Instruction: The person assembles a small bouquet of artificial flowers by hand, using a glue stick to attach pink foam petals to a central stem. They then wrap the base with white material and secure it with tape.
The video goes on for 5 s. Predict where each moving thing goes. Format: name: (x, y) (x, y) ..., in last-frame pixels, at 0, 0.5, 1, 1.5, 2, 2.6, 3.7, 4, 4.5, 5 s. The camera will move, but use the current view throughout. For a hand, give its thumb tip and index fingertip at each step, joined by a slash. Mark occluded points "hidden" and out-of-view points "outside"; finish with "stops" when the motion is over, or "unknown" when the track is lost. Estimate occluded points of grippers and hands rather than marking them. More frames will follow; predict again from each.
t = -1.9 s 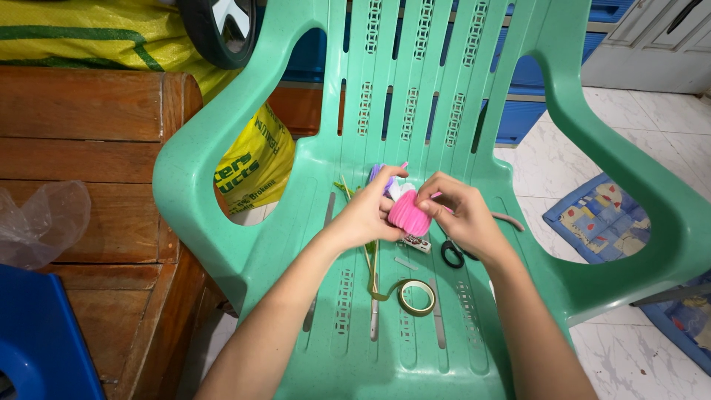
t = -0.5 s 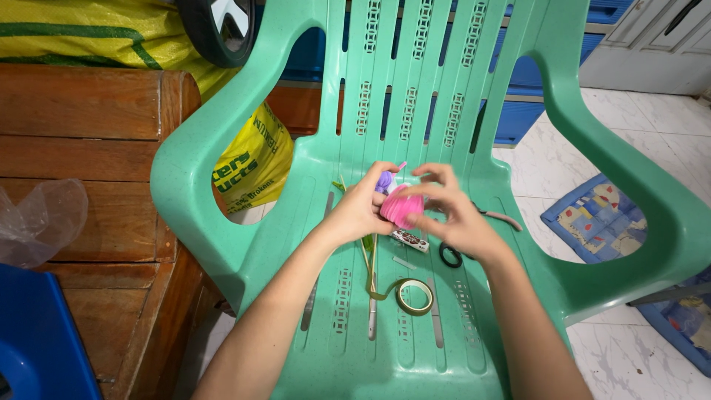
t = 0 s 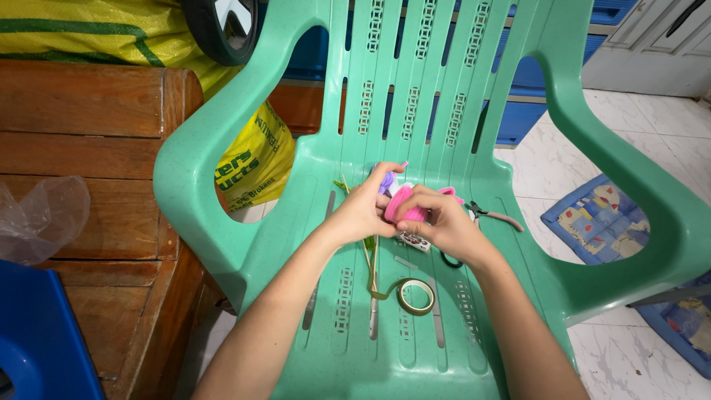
large pink tulip head: (404, 207) (403, 211) (396, 180) (403, 180) (414, 173) (425, 165) (411, 167) (412, 171) stops
left hand: (396, 233)/(403, 171) (397, 231)/(402, 171) (401, 203)/(384, 163) (408, 206)/(391, 162) (413, 203)/(397, 151) (411, 197)/(404, 180) (407, 190)/(409, 184) (410, 194)/(412, 190) (410, 196)/(411, 192) (407, 201)/(408, 180)
right hand: (398, 229)/(396, 222) (416, 211)/(403, 193) (424, 192)/(420, 176) (414, 197)/(406, 184) (419, 189)/(413, 180) (427, 183)/(420, 174) (423, 191)/(417, 191) (422, 193)/(421, 197) (420, 195)/(419, 200) (428, 187)/(416, 180)

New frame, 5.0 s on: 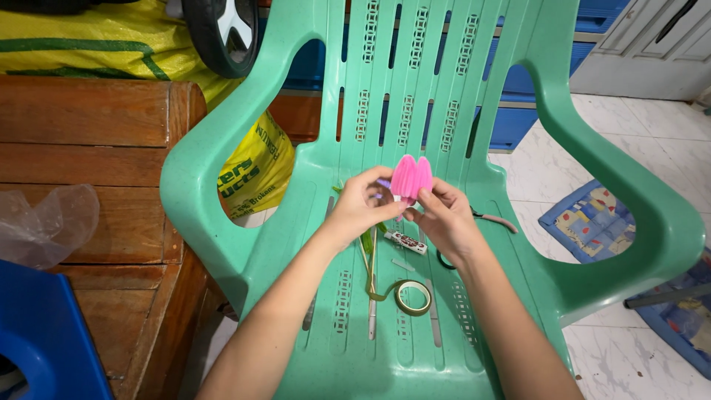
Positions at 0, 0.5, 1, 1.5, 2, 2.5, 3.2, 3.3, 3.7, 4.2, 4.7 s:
large pink tulip head: (411, 178) (405, 184) (402, 189) (403, 198) (400, 197) (402, 203) stops
white patterned lighter: (405, 241) (405, 241) (405, 241) (405, 241) (405, 241) (405, 241) (405, 241) (405, 241) (405, 241) (409, 228) (431, 197)
left hand: (403, 203)/(404, 183) (406, 198)/(396, 169) (403, 205)/(398, 176) (397, 194)/(399, 190) (397, 192)/(398, 192) (368, 174)/(369, 171) (379, 190)/(370, 199) (373, 191)/(371, 193) (373, 182)/(361, 200) (395, 254)/(397, 240) (403, 256)/(401, 247)
right hand: (423, 190)/(412, 183) (415, 196)/(405, 188) (419, 195)/(410, 191) (416, 197)/(407, 196) (406, 206)/(404, 191) (406, 215)/(405, 193) (419, 214)/(413, 212) (431, 208)/(422, 211) (435, 201)/(432, 196) (414, 232)/(413, 221) (429, 202)/(432, 193)

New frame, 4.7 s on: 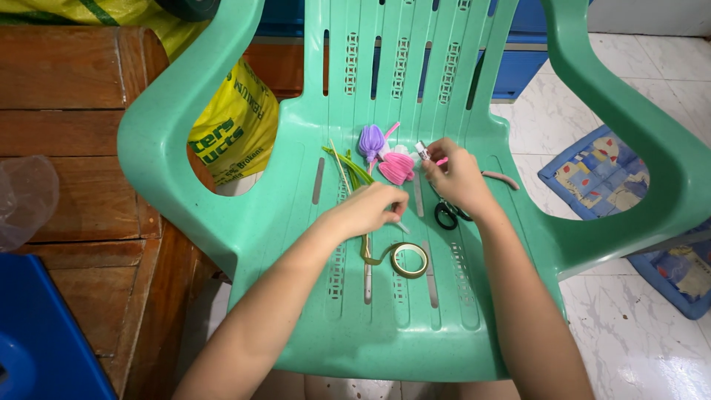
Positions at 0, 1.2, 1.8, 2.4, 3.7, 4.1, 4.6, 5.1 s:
white patterned lighter: (427, 158) (423, 170) (416, 170) stops
short translucent glue stick: (400, 224) (390, 146) (397, 149) stops
left hand: (396, 222)/(394, 213) (384, 150)/(387, 145) (392, 151)/(394, 155) stops
right hand: (424, 164)/(428, 154) (431, 141)/(420, 179) (426, 150)/(420, 183) (424, 151)/(419, 183) stops

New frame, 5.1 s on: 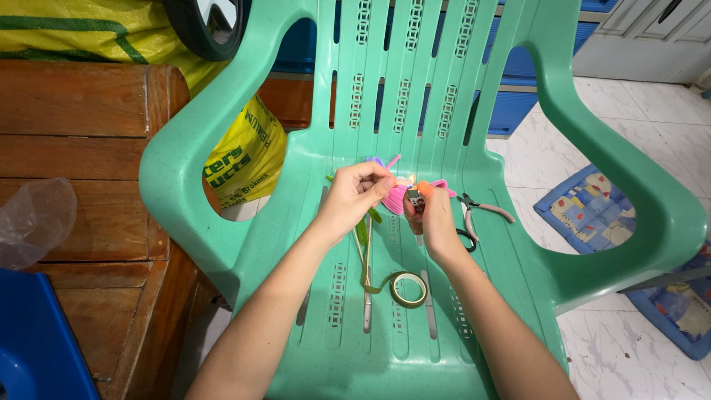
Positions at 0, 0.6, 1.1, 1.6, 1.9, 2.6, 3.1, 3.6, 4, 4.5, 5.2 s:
white patterned lighter: (416, 201) (416, 201) (417, 200) (416, 201) (415, 201) (407, 190) (397, 236) (401, 229) stops
short translucent glue stick: (400, 181) (401, 181) (400, 181) (400, 181) (400, 182) (393, 177) (387, 175) (398, 183) (413, 190) (407, 193) (406, 190)
right hand: (421, 183)/(417, 214) (423, 181)/(418, 214) (424, 182)/(417, 213) (424, 182)/(417, 214) (423, 183)/(416, 214) (408, 195)/(409, 210) (397, 229)/(395, 220) (399, 193)/(395, 187) (415, 190)/(417, 186) (407, 200)/(408, 196) (410, 183)/(407, 187)

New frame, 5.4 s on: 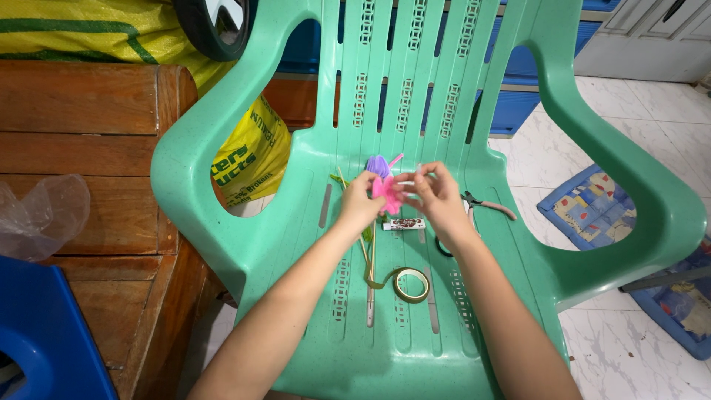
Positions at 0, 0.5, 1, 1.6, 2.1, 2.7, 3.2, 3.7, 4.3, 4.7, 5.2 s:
large pink tulip head: (388, 194) (368, 169) (371, 170) (369, 169) (371, 170) (376, 174) (377, 174) (378, 175) (384, 180) (384, 183) (387, 186)
left hand: (386, 197)/(384, 180) (370, 164)/(368, 165) (381, 167)/(374, 163) (379, 165)/(374, 166) (381, 167)/(377, 167) (384, 171)/(379, 170) (386, 173)/(383, 171) (388, 174)/(384, 175) (391, 181)/(387, 180) (393, 182)/(387, 183) (393, 185)/(386, 187)
right hand: (416, 173)/(415, 176) (406, 183)/(411, 180) (401, 188)/(407, 184) (401, 191)/(404, 186) (400, 191)/(402, 185) (399, 189)/(404, 184) (404, 187)/(411, 183) stops

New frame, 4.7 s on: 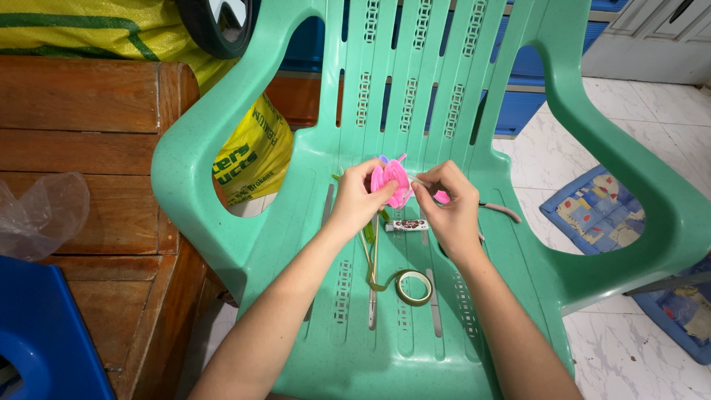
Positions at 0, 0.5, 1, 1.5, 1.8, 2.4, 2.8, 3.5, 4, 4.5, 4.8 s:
large pink tulip head: (391, 183) (393, 187) (392, 184) (392, 184) (392, 183) (386, 176) (384, 175) (382, 171) (375, 166) (389, 179) (394, 184)
short translucent glue stick: (421, 182) (420, 180) (419, 178) (419, 179) (422, 179) (429, 178) (413, 188) (408, 193) (415, 190) (424, 179) (425, 178)
left hand: (398, 182)/(392, 184) (398, 185)/(391, 187) (397, 183)/(391, 184) (398, 183)/(391, 185) (398, 183)/(391, 184) (394, 175)/(389, 177) (391, 172)/(387, 173) (388, 171)/(383, 175) (382, 166)/(381, 168) (398, 178)/(394, 180) (401, 183)/(396, 183)
right hand: (414, 185)/(422, 183) (414, 184)/(420, 181) (415, 182)/(419, 182) (417, 183)/(420, 179) (417, 184)/(420, 176) (422, 181)/(426, 176) (407, 191)/(411, 187) (403, 199)/(406, 189) (411, 194)/(415, 188) (417, 183)/(422, 176) (419, 183)/(424, 177)

